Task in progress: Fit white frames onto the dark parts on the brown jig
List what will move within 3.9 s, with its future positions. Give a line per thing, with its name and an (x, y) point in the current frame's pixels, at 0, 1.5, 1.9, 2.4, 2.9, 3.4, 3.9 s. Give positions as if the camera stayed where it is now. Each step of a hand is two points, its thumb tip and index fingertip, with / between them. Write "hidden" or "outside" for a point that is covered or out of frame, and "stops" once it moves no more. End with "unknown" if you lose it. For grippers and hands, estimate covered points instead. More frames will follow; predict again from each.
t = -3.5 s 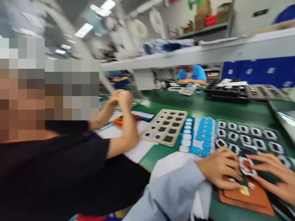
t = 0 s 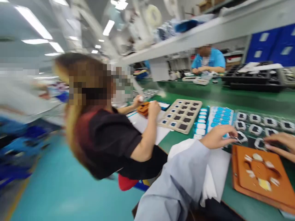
white plastic frame: (240, 137) (270, 148) (266, 167) (264, 168) (255, 168) (254, 169) (257, 166)
dark teal part: (239, 136) (256, 169) (255, 174) (256, 172) (255, 169) (254, 169) (257, 166)
left hand: (237, 144)/(236, 141) (256, 186)/(260, 177) (255, 186)/(258, 176) (260, 186)/(257, 171) (262, 186)/(256, 158) (259, 183)/(251, 160) (263, 188)/(265, 155)

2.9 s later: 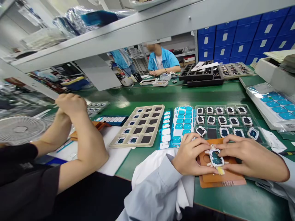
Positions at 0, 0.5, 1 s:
left hand: (221, 174)/(213, 150) (220, 171)/(211, 152) (221, 177)/(219, 144)
right hand: (224, 161)/(221, 163) (223, 162)/(223, 164) (220, 166)/(217, 148)

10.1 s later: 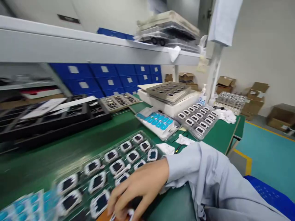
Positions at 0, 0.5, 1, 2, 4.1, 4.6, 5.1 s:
white plastic frame: (124, 215) outside outside outside hidden hidden hidden
right hand: outside/(122, 219) outside outside outside unknown

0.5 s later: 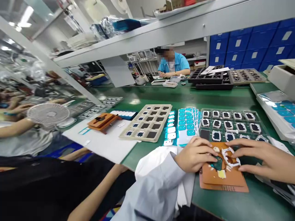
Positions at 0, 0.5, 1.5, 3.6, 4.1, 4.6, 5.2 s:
white plastic frame: (230, 158) (231, 155) (220, 157) hidden hidden hidden (213, 130)
dark teal part: (217, 163) (220, 163) (221, 158) hidden hidden hidden hidden
left hand: (210, 158)/(217, 161) (217, 178)/(220, 163) (219, 169)/(217, 155) (198, 136)/(194, 125) (198, 133)/(195, 129) (194, 135)/(193, 132) (201, 145)/(205, 144)
right hand: (240, 167)/(230, 161) (239, 162)/(230, 156) (231, 164)/(224, 160) unknown

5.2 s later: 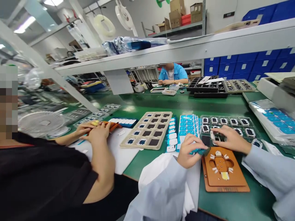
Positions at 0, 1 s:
dark teal part: (206, 141) (220, 164)
left hand: (203, 148)/(207, 148) (212, 161)/(221, 161)
right hand: (214, 140)/(211, 130) (251, 135)/(245, 130)

